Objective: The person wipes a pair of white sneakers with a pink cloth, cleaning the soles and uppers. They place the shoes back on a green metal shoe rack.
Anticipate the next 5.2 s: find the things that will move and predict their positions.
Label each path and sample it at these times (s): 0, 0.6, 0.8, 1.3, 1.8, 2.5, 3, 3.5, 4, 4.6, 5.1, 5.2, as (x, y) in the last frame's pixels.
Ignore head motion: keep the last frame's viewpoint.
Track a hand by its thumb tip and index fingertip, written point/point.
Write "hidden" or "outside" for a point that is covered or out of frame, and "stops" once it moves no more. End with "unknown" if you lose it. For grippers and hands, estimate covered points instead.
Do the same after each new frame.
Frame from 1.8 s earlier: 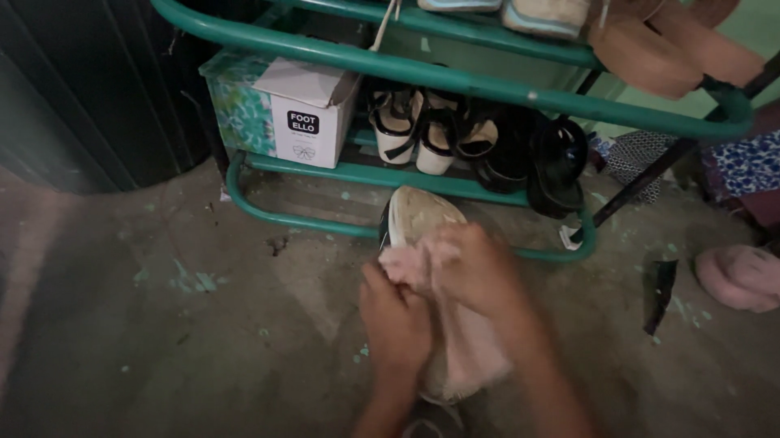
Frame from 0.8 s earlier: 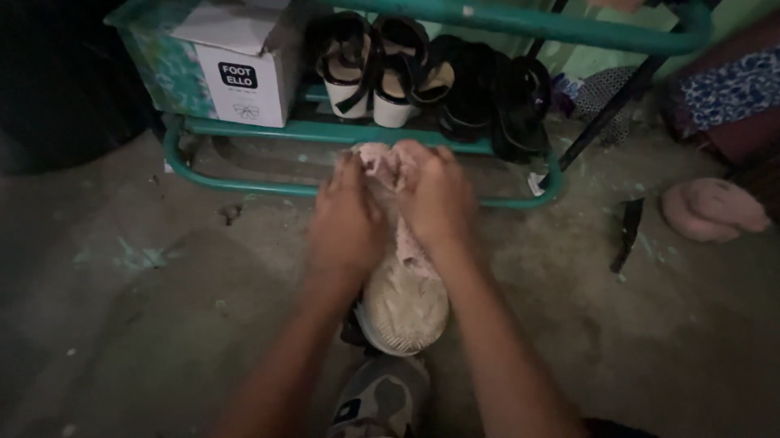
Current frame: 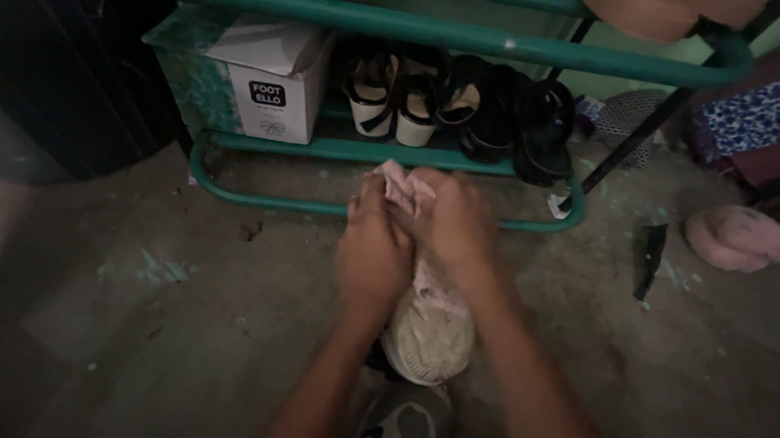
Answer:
pink cloth: (417, 231) (442, 282) (425, 255) (429, 280) (433, 290) (449, 298) (423, 262) (434, 272) (450, 297) (437, 284) (424, 244) (429, 248)
black sneaker with white sole: (420, 280) (413, 274) (420, 284) (414, 280) (413, 274) (408, 269) (415, 276) (420, 273) (413, 272) (416, 274) (426, 284) (423, 277)
left hand: (392, 218)/(376, 172) (390, 215)/(377, 177) (396, 220)/(380, 177) (385, 221)/(378, 178) (383, 218)/(375, 178) (386, 224)/(376, 176) (388, 215)/(376, 175) (388, 216)/(377, 175) (387, 218)/(375, 175) (396, 222)/(377, 183) (393, 212)/(366, 190) (391, 213)/(348, 237)
right hand: (399, 207)/(412, 182) (424, 228)/(420, 215) (421, 197)/(424, 171) (405, 222)/(410, 200) (408, 234)/(415, 216) (411, 247)/(404, 238) (411, 202)/(410, 181) (418, 209)/(418, 188) (424, 248)/(414, 239) (413, 228)/(412, 212) (424, 188)/(431, 163) (426, 183)/(435, 159)

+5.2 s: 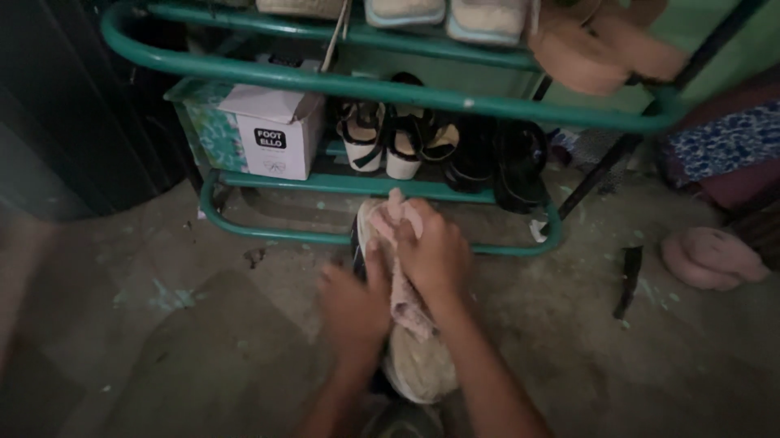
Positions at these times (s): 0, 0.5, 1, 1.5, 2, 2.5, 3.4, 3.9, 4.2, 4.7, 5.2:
pink cloth: (406, 280) (443, 302) (472, 365) (477, 350) (588, 246) outside outside outside outside outside hidden
black sneaker with white sole: (402, 304) (418, 311) (418, 304) (424, 294) (535, 361) outside hidden hidden hidden hidden hidden
left hand: (374, 252)/(340, 272) (430, 322)/(425, 310) (458, 352)/(411, 318) (474, 359)/(382, 317) (749, 389)/(474, 190) unknown
right hand: (401, 227)/(409, 207) (422, 245)/(434, 235) (423, 287)/(458, 259) (448, 266)/(466, 230) (472, 125)/(477, 112) outside unknown

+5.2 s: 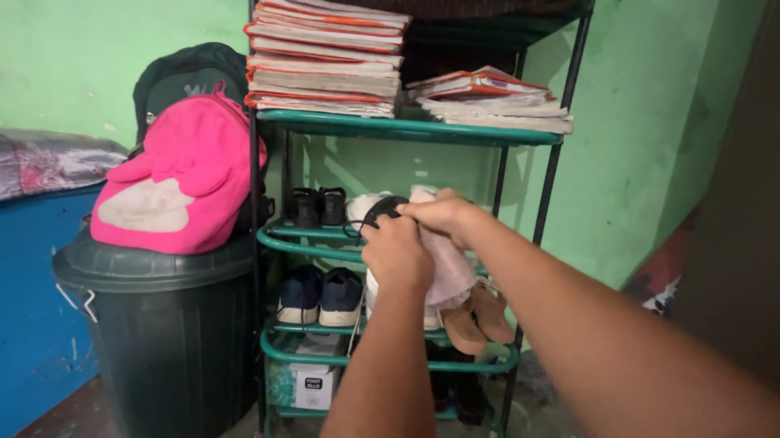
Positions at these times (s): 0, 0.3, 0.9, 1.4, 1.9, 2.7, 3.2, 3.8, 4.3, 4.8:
pink cloth: (446, 262) (440, 256) (453, 274) (502, 280) (449, 227) (471, 259) (486, 331) (548, 318) (548, 224) (540, 212)
black sneaker with white sole: (388, 231) (379, 225) (378, 237) (426, 244) (393, 190) (406, 211) (414, 258) (465, 256) (487, 241) (495, 236)
left hand: (411, 243)/(403, 226) (403, 244)/(393, 232) (421, 256)/(406, 252) (464, 266)/(457, 253) (412, 210)/(408, 191) (438, 224)/(424, 211) (442, 330)/(436, 296) (512, 306)/(508, 290) (525, 239)/(516, 235) (516, 229)/(507, 221)
right hand: (399, 210)/(429, 212) (393, 217)/(421, 211) (403, 230)/(421, 228) (451, 240)/(469, 240) (432, 181)/(445, 164) (436, 192)/(448, 226) (443, 273)/(441, 269) (515, 252)/(498, 267) (535, 228)/(547, 230) (531, 214)/(541, 225)

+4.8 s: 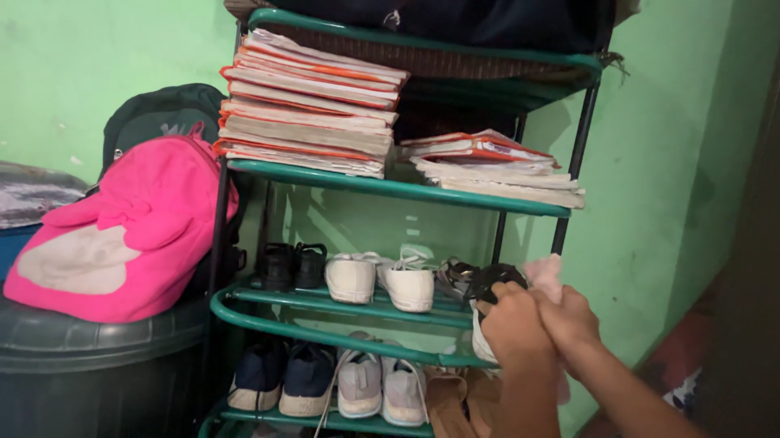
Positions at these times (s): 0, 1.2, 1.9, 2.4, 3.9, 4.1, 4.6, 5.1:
pink cloth: (546, 290) (538, 267) (506, 272) (471, 329) outside outside outside outside
black sneaker with white sole: (494, 302) (476, 290) (487, 277) (479, 281) (479, 281) hidden hidden hidden
left hand: (520, 309)/(509, 298) (514, 284)/(509, 278) (503, 288)/(472, 271) (462, 388)/(455, 364) outside outside outside outside
right hand: (536, 292)/(547, 303) (537, 278)/(537, 257) (505, 270)/(505, 258) (464, 338)/(445, 308) outside outside outside outside

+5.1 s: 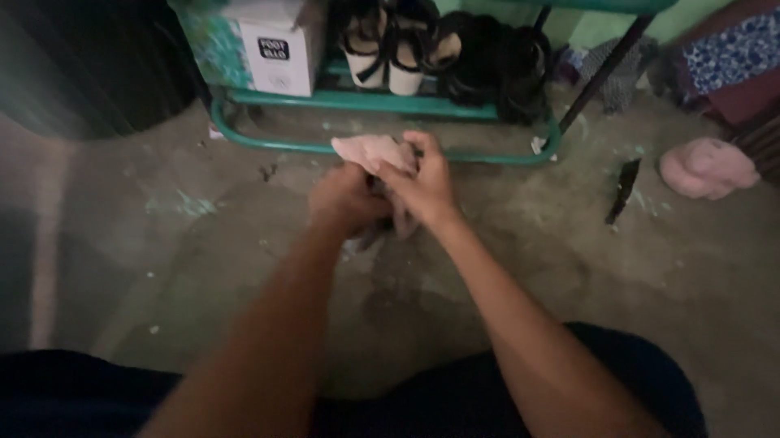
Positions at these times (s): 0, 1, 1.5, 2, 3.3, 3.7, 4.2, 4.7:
pink cloth: (380, 161) (412, 186) (373, 170) (347, 165) (386, 173) (374, 175) (375, 174) (377, 165)
gray and white sneaker: (370, 213) (373, 197) (357, 209) (366, 224) (367, 214) (364, 222) (367, 221) (368, 214)
left hand: (392, 208)/(370, 189) (383, 214)/(341, 178) (367, 229)/(318, 160) (381, 238)/(352, 182) (372, 221)/(345, 196) (377, 217)/(346, 200) stops
right hand: (381, 166)/(404, 140) (416, 178)/(432, 159) (378, 172)/(388, 143) (352, 173)/(365, 145) (384, 170)/(383, 153) (363, 178)/(365, 157) (364, 183)/(365, 160) (378, 175)/(382, 151)

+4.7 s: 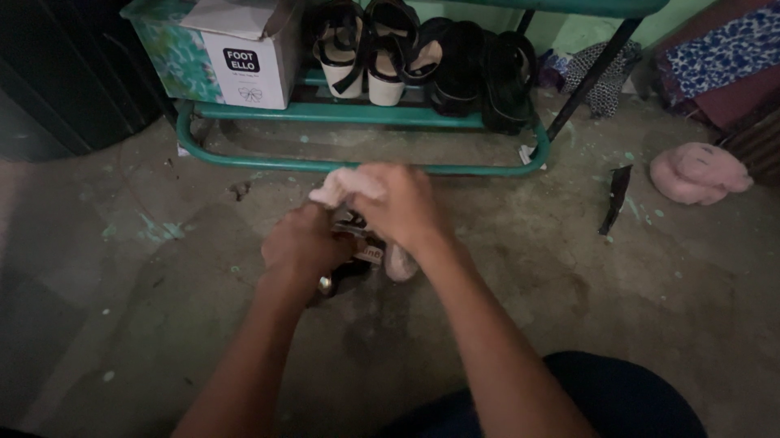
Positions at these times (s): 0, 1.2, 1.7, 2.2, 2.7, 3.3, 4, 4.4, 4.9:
pink cloth: (360, 195) (381, 208) (376, 254) (378, 268) (369, 262) (370, 244) (377, 231) (371, 258) (386, 268)
left hand: (362, 248)/(327, 231) (355, 261)/(318, 213) (355, 243)/(321, 202) (357, 254)/(322, 206) (349, 251)/(311, 202) (356, 253)/(313, 203) (350, 255)/(318, 200) (349, 251)/(321, 205) (355, 251)/(324, 204)
right hand: (361, 205)/(365, 180) (354, 214)/(365, 195) (352, 221)/(358, 206) (352, 232)/(362, 216) (343, 225)/(357, 231) (358, 211)/(361, 206) (377, 196)/(381, 184) (348, 223)/(353, 228) (359, 237)/(359, 240)

